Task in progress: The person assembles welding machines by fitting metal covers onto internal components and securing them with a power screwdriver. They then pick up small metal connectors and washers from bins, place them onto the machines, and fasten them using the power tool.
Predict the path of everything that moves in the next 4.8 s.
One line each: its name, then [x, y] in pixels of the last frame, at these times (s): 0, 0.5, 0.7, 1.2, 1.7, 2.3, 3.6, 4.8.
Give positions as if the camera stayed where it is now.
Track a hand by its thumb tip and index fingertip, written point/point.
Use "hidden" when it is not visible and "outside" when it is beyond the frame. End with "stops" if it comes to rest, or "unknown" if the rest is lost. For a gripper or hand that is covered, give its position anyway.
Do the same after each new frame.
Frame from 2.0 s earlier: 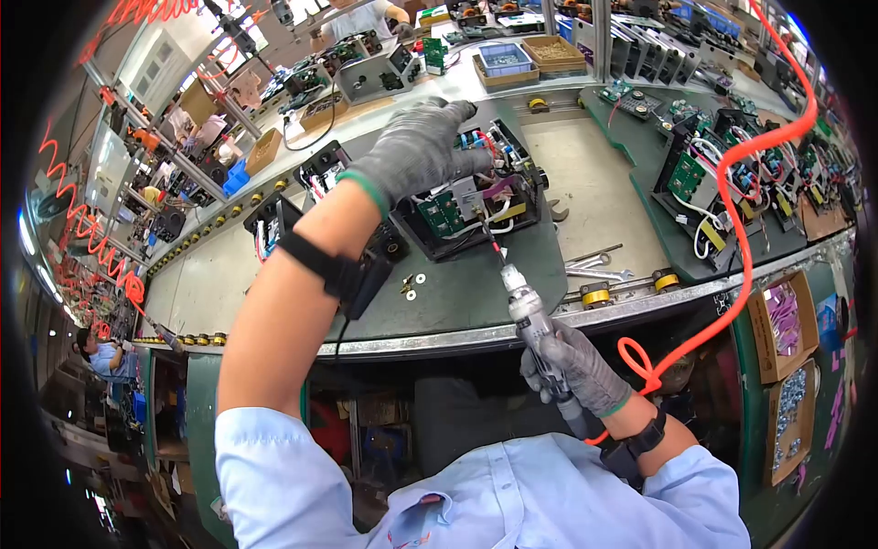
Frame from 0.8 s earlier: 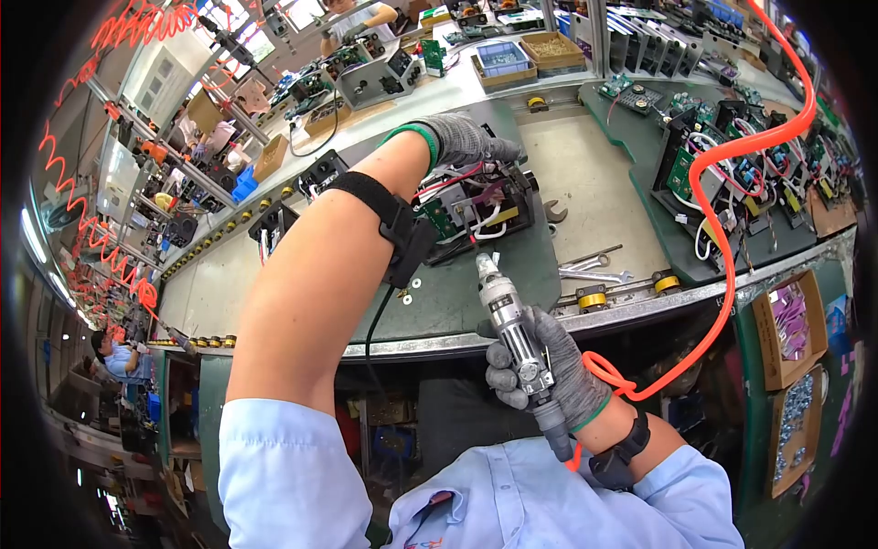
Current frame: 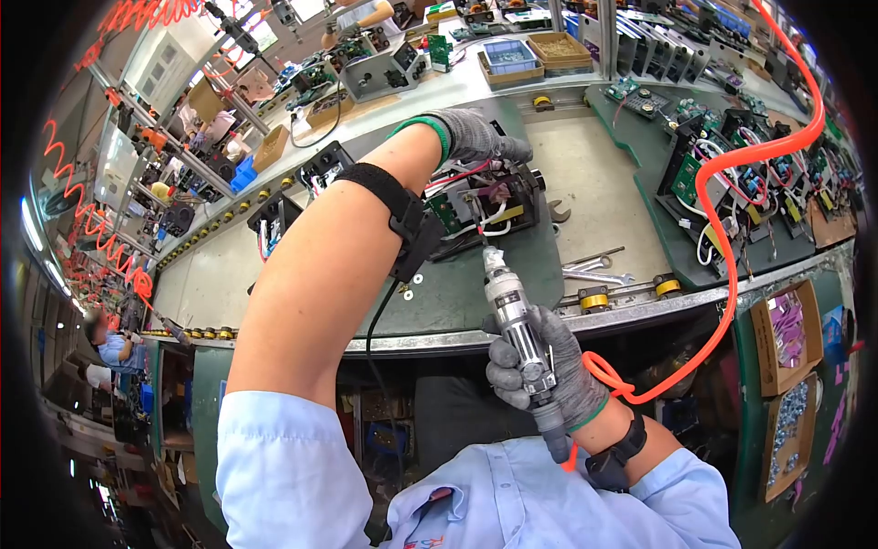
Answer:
silver pneumatic screwdriver: [517, 334] [511, 328] [514, 328] [512, 332] [521, 355] [571, 365] [429, 203] [462, 389]
open black welding machine: [473, 194] [472, 191] [459, 187] [459, 187] [465, 177] [467, 145] stops
open black welding machine: [327, 173] [327, 173] [327, 173] [327, 173] [327, 173] [341, 212] [367, 200] [367, 200]
open black welding machine: [274, 225] [274, 225] [274, 225] [274, 225] [274, 225] [274, 225] [276, 264] [288, 259]
small brass screw: [402, 288] [402, 288] [402, 288] [402, 288] [402, 288] [402, 288] [402, 288] [380, 303]
left hand: [533, 161]/[493, 142] [529, 155]/[474, 124] [445, 99]/[409, 92] [394, 222]/[376, 222] [400, 187]/[392, 194] [352, 231]/[320, 217] [305, 213]/[298, 213] [367, 287]/[383, 302]
right hand: [547, 303]/[487, 323] [537, 292]/[479, 314] [539, 290]/[483, 314] [535, 288]/[478, 317] [551, 335]/[504, 349] [595, 371]/[548, 366] [423, 201]/[424, 198] [460, 412]/[462, 395]

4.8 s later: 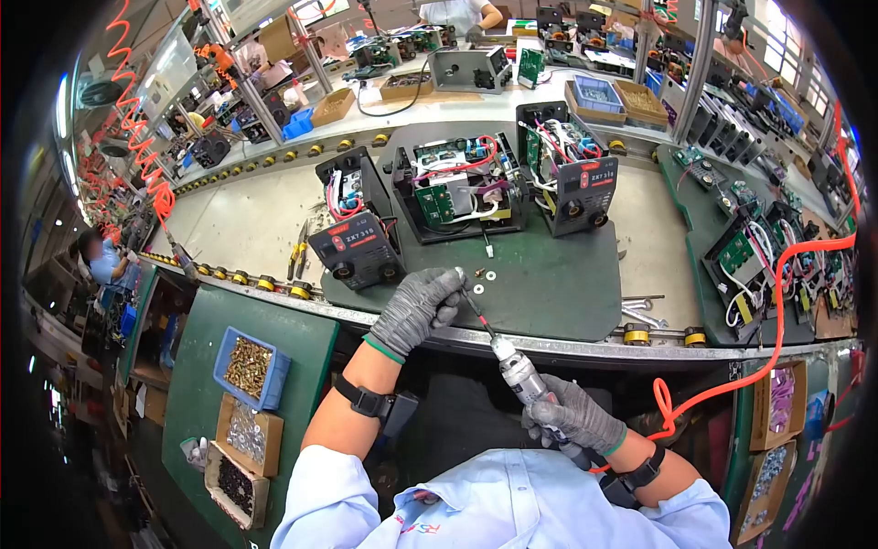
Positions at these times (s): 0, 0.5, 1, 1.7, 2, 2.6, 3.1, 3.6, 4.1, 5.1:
silver pneumatic screwdriver: [531, 390] [545, 392] [579, 390] [569, 389] [550, 383] [530, 364] [502, 303] [492, 305] [483, 301] [478, 297]
open black welding machine: [457, 187] [457, 187] [457, 187] [457, 187] [457, 187] [457, 187] [474, 189] stops
small brass screw: [462, 290] [481, 293] [521, 269] [514, 278] [488, 272] [464, 245] [466, 194] hidden hidden hidden
flat silver washer: [479, 288] hidden hidden hidden [479, 265] [463, 241] hidden hidden hidden hidden
left hand: [458, 270]/[465, 289] [480, 270]/[487, 294] [481, 296]/[470, 289] [478, 292]/[466, 285] [477, 261]/[471, 268] [458, 235]/[458, 241] [530, 153]/[477, 147] [530, 167]/[481, 151] [533, 166]/[482, 152] [532, 167]/[477, 137]
right hand: [532, 411]/[522, 396] [567, 408]/[536, 408] [600, 393]/[559, 393] [591, 400]/[555, 400] [568, 393]/[538, 394] [557, 373]/[514, 375] [508, 303]/[495, 316] [508, 299]/[468, 303] [507, 284]/[461, 294] [497, 273]/[455, 286]

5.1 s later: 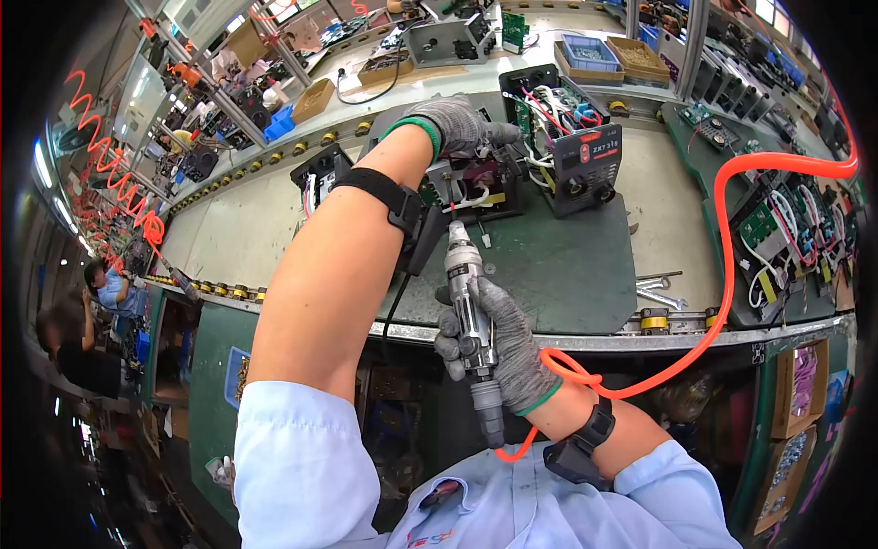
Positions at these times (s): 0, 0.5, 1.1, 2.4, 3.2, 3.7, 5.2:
silver pneumatic screwdriver: [469, 307] [495, 318] [578, 307] [408, 286] [561, 295] [570, 390] [603, 392]
open black welding machine: [465, 173] [444, 172] [444, 154] [453, 135] stops
open black welding machine: [321, 181] [321, 181] [321, 181] [381, 213] [363, 221] stops
small brass screw: hidden hidden [477, 264] [477, 264] [477, 264] hidden [538, 254]
left hand: [521, 144]/[456, 116] [441, 103]/[403, 103] [371, 150]/[359, 146] [292, 191]/[296, 195] [438, 285]/[436, 271] [486, 265]/[472, 258] [494, 271]/[480, 263]
right hand: [487, 279]/[443, 295] [521, 297]/[470, 311] [589, 327]/[558, 312] [411, 288]/[404, 274] [586, 306]/[538, 287] [577, 414]/[557, 384] [626, 400]/[577, 390]

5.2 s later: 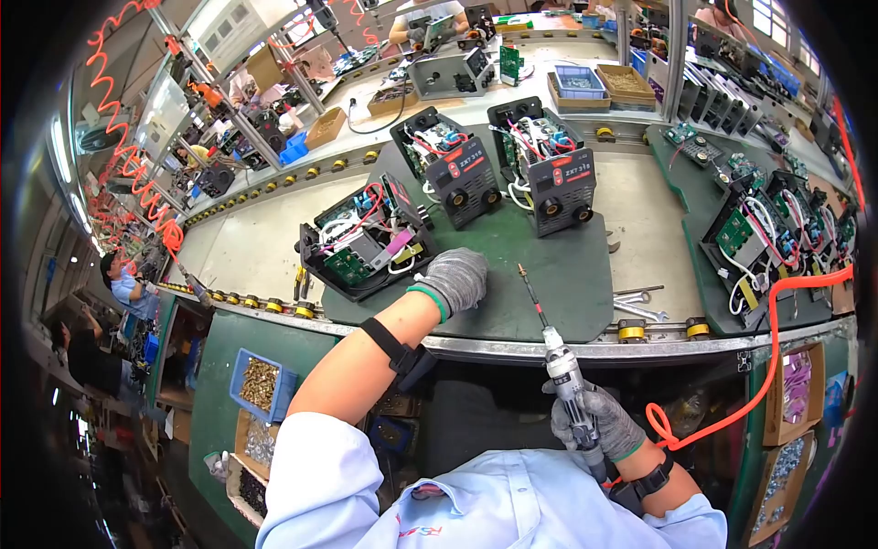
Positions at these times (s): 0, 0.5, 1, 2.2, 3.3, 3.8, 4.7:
silver pneumatic screwdriver: [571, 390] [556, 398] [546, 392] [557, 382] [552, 409] [529, 401] [457, 403]
small brass screw: [521, 270] [505, 277] [498, 279] [498, 282] [495, 301] [472, 295] [404, 305]
flat silver washer: hidden hidden hidden hidden hidden [468, 288] [390, 306]
left hand: [479, 285]/[467, 278] [477, 287]/[464, 279] [474, 286]/[467, 274] [474, 285]/[469, 276] [464, 301]/[462, 291] [465, 290]/[461, 295] [384, 294]/[391, 302]
right hand: [591, 396]/[549, 390] [576, 411]/[536, 400] [562, 407]/[531, 396] [563, 398]/[545, 392] [558, 428]/[542, 418] [530, 413]/[522, 412] [458, 428]/[458, 410]

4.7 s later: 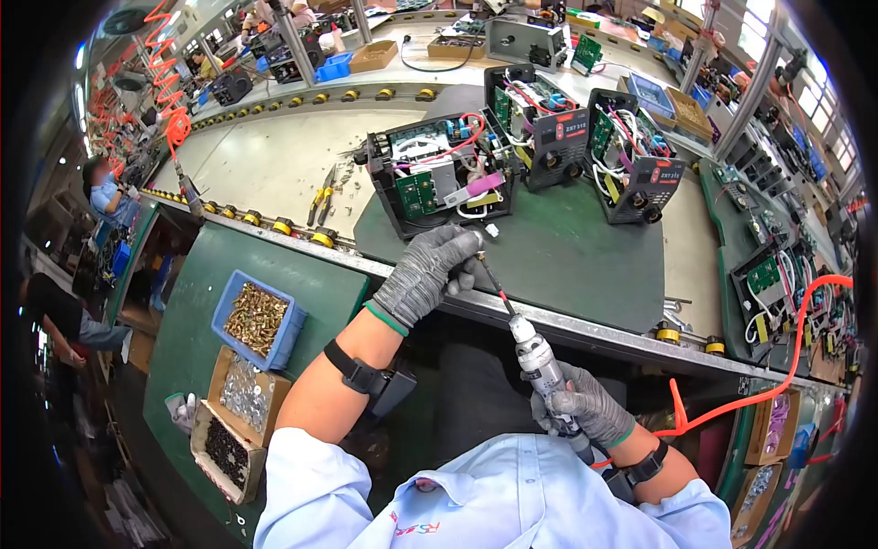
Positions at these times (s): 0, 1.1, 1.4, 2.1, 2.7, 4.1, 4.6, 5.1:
silver pneumatic screwdriver: [545, 375] [559, 358] [520, 314] [506, 302] [488, 305] [501, 308] [493, 314] [663, 387]
open black welding machine: [440, 172] [446, 173] [446, 183] [452, 177] [457, 178] [441, 175] stops
small brass screw: [480, 255] [505, 231] [486, 198] hidden hidden hidden hidden hidden
left hand: [476, 236]/[477, 248] [481, 176]/[467, 160] [462, 165]/[453, 162] [492, 151]/[471, 149] [534, 147]/[474, 128] [413, 253]/[401, 243] [443, 233]/[482, 259] [544, 307]/[552, 293]
right hand: [555, 403]/[533, 383] [567, 377]/[541, 370] [515, 326]/[502, 328] [510, 302]/[493, 314] [493, 304]/[467, 314] [517, 248]/[476, 292] [520, 279]/[466, 310] [649, 430]/[644, 386]

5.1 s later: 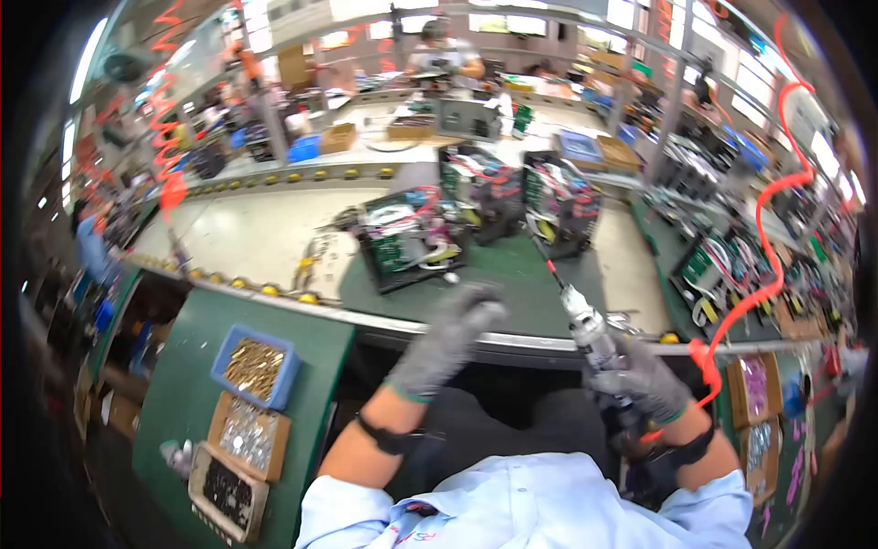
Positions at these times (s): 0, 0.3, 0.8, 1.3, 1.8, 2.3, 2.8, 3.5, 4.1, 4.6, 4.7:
silver pneumatic screwdriver: [601, 351] [705, 389] [727, 367] hidden hidden hidden hidden hidden hidden hidden hidden
open black welding machine: [410, 236] [403, 238] [407, 238] [411, 203] [414, 203] [398, 186] [405, 207] [404, 220] [397, 224] [388, 220] [388, 220]
dark hanging power screwdriver: hidden hidden hidden [396, 26] [396, 26] [396, 26] [396, 28] [345, 149] [370, 172] stops
left hand: [490, 305]/[497, 300] [356, 269]/[348, 264] [371, 253]/[355, 249] [375, 170]/[376, 167] [377, 208]/[386, 257] [382, 198]/[390, 215] [387, 230]/[391, 237] [389, 241]/[392, 241] [386, 239]/[384, 242] [379, 229]/[378, 232] [378, 230]/[378, 230]
right hand: [598, 384]/[587, 357] [704, 403]/[704, 387] [710, 378]/[717, 386] [711, 403]/[713, 399] [677, 353]/[682, 345] [422, 59]/[419, 55] [379, 16]/[391, 23] [330, 146]/[340, 139] [356, 164]/[367, 156] stops

